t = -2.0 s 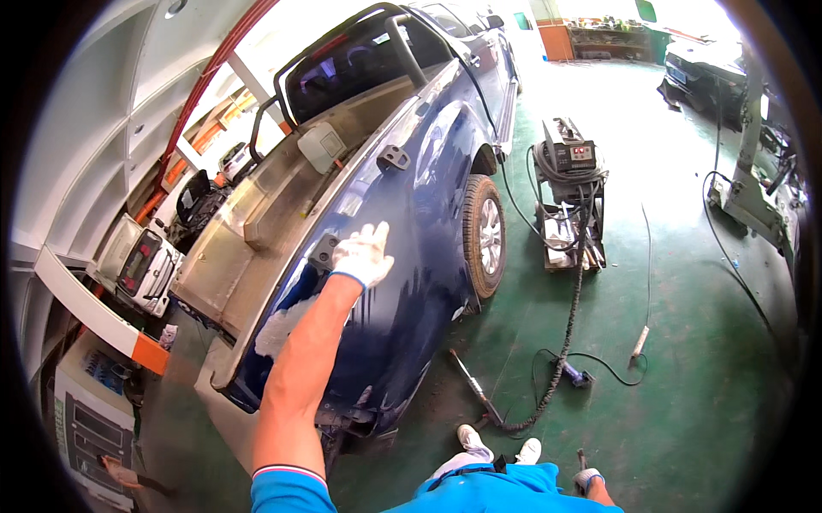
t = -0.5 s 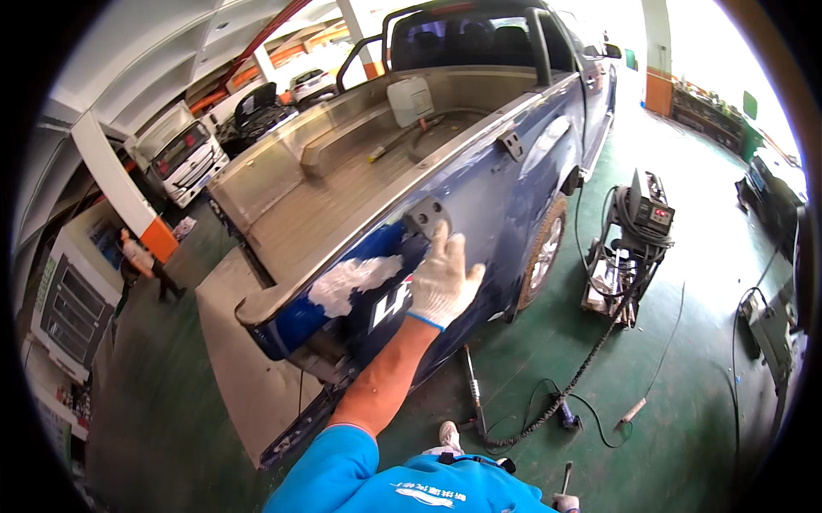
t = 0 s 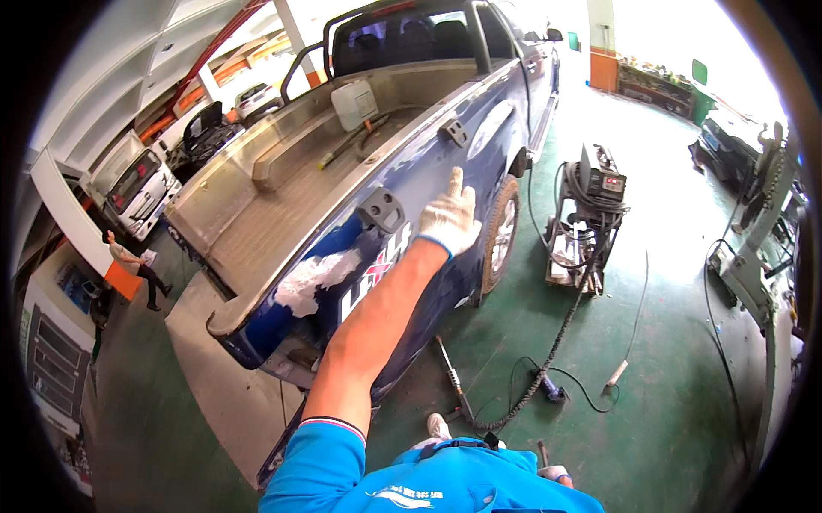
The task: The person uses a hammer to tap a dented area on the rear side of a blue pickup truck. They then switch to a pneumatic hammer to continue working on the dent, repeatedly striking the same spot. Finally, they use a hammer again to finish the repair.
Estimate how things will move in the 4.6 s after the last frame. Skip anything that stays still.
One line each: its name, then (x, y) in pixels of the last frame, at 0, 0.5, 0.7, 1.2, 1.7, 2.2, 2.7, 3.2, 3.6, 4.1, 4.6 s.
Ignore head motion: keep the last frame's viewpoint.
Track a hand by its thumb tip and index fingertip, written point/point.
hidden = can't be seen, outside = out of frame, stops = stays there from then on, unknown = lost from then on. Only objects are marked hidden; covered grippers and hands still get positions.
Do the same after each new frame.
metal body hammer: (543, 457) (528, 490) (536, 477) (556, 441) (530, 409) (480, 348) (423, 268) (429, 404) (353, 472) (274, 422) (256, 427)
left hand: (475, 224)/(464, 198) (442, 245)/(417, 216) (424, 262)/(405, 230) (441, 301)/(430, 277) outside outside outside/(193, 501) outside outside outside outside
right hand: (537, 474)/(540, 479) (518, 497)/(518, 501) (522, 496)/(521, 499) (548, 459)/(548, 467) (531, 499)/(540, 499) (498, 390)/(500, 385) (437, 304)/(443, 317) (448, 437)/(457, 440) (400, 483)/(406, 470) (299, 446)/(311, 439) (289, 451)/(289, 429)

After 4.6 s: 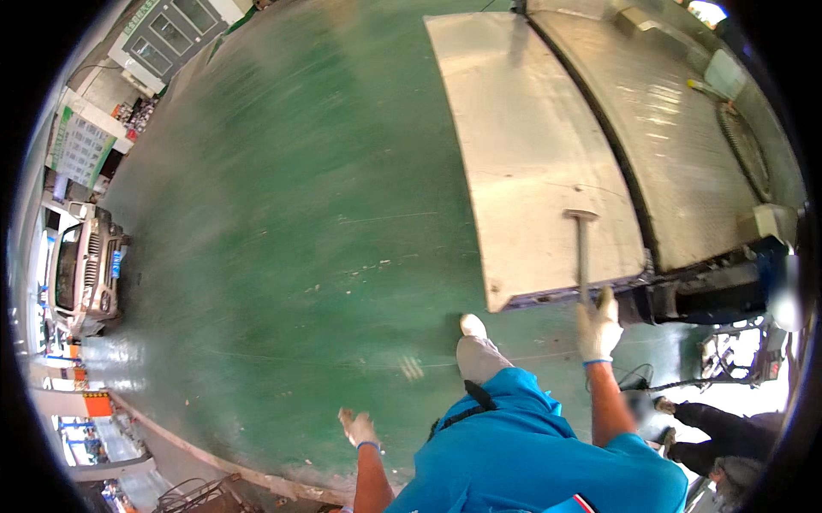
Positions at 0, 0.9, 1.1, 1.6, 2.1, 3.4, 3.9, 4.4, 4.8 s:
metal body hammer: (583, 254) hidden hidden (614, 282) stops
left hand: (360, 411)/(345, 405) (338, 318)/(331, 331) (327, 263)/(322, 268) (314, 64)/(314, 62) (363, 55)/(364, 53) (459, 2)/(460, 3) outside outside outside
right hand: (582, 308)/(605, 288) (398, 104)/(402, 99) (428, 66)/(441, 67) (468, 81)/(465, 92) outside outside outside stops

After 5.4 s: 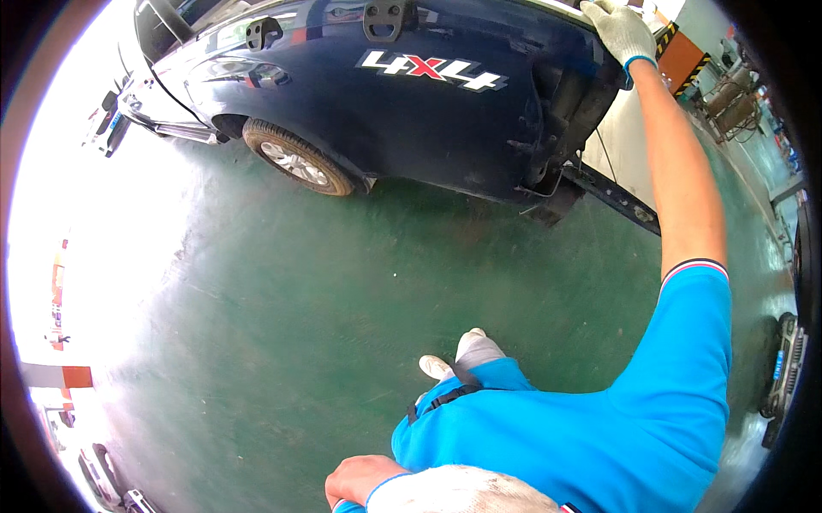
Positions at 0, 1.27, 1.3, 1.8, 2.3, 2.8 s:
left hand: outside (393, 424)/(382, 422) (387, 421)/(376, 419) (410, 438)/(405, 435) (369, 417)/(363, 412) (431, 455)/(428, 456)
right hand: (591, 4)/(599, 12) (607, 6)/(615, 12) (605, 5)/(613, 11) (616, 19)/(622, 25) (575, 142)/(575, 120) (595, 424)/(591, 428)

